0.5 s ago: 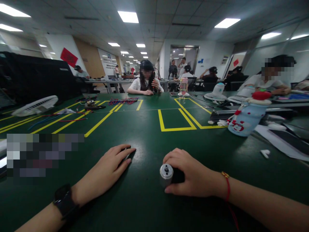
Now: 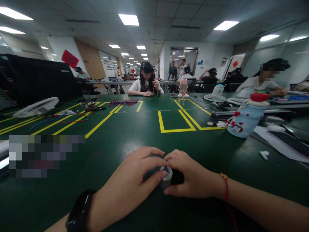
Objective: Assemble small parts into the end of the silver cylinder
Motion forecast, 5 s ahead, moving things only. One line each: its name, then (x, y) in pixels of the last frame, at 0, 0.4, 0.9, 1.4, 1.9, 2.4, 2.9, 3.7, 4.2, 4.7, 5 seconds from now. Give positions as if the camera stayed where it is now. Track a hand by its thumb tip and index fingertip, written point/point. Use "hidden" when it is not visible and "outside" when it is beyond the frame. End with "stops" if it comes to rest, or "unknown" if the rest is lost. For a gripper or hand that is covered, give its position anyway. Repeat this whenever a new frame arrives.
small metal ring: (166, 169) (166, 169) (159, 176) (152, 183) (152, 183) (152, 183) (165, 167) (165, 169) stops
left hand: (163, 171)/(171, 168) (164, 169)/(171, 172) (149, 174)/(154, 178) (140, 163)/(145, 160) (128, 158)/(133, 148) (144, 185)/(150, 170) (159, 167)/(167, 169) (161, 169)/(171, 171) (134, 159)/(140, 150) (129, 161)/(134, 149) (134, 162)/(138, 151)

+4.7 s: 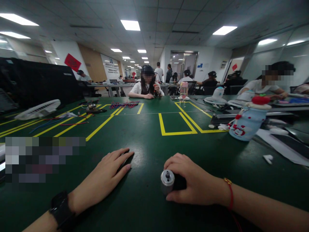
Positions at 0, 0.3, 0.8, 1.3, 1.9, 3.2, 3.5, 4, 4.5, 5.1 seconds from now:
small metal ring: (168, 176) (168, 176) (168, 175) (161, 181) (154, 187) (154, 187) (160, 177) (170, 174) stops
left hand: (130, 165)/(135, 153) (135, 165)/(139, 155) (167, 174)/(173, 176) (155, 166)/(160, 169) (149, 178)/(155, 174) (148, 192)/(154, 178) (158, 179)/(162, 178) (169, 174)/(174, 174) (162, 174)/(174, 171) (126, 164)/(130, 151)
right hand: (170, 204)/(166, 180) (170, 205)/(166, 181) (169, 204)/(165, 181) (170, 205)/(166, 180) (170, 205)/(167, 181) (173, 200)/(168, 181) stops

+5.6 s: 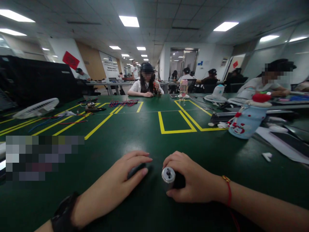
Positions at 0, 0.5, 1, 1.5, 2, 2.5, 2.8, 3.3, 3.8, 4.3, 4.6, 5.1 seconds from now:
small metal ring: (168, 173) (169, 172) (161, 178) (153, 185) (153, 185) (153, 185) (153, 185) (170, 170) (168, 171) stops
left hand: (145, 169)/(153, 160) (167, 170)/(177, 172) (150, 179)/(157, 179) (140, 166)/(147, 158) (126, 159)/(130, 148) (131, 167)/(136, 155) (149, 186)/(155, 178) (165, 168)/(171, 171) (164, 168)/(169, 171) (154, 163)/(162, 160) (128, 147)/(130, 144) (125, 151)/(128, 143)

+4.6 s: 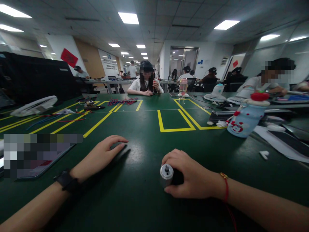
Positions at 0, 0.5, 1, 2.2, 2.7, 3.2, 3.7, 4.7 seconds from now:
small metal ring: (167, 169) (167, 169) (167, 169) (167, 169) (167, 169) (167, 169) (157, 164) (167, 169)
left hand: (127, 144)/(129, 142) (123, 148)/(127, 141) (162, 167)/(169, 163) (134, 150)/(138, 143) (126, 149)/(127, 140) (135, 157)/(137, 151) (155, 167)/(160, 165) (122, 144)/(121, 135)

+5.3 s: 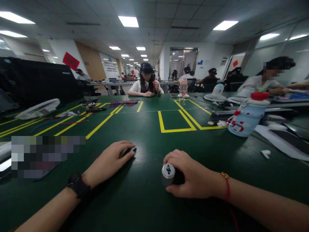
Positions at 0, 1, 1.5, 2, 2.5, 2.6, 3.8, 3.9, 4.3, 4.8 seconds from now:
small metal ring: (168, 169) (154, 181) stops
left hand: (135, 152)/(137, 147) (153, 182)/(158, 181) (127, 144)/(129, 139) (122, 146)/(122, 139) (129, 151)/(129, 143) (135, 156)/(137, 147) (148, 192)/(156, 169) (148, 191)/(156, 170) (148, 191)/(155, 173) (151, 186)/(156, 179)

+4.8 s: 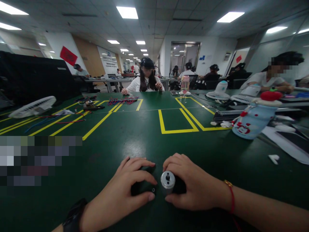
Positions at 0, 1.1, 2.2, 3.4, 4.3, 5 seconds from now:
small metal ring: (154, 190) (154, 190) (154, 190) (160, 171) (152, 189) (152, 189)
left hand: (151, 195)/(156, 187) (142, 167)/(150, 156) (129, 169)/(138, 154) (158, 174)/(164, 171) (129, 168)/(136, 155) (129, 172)/(137, 156)

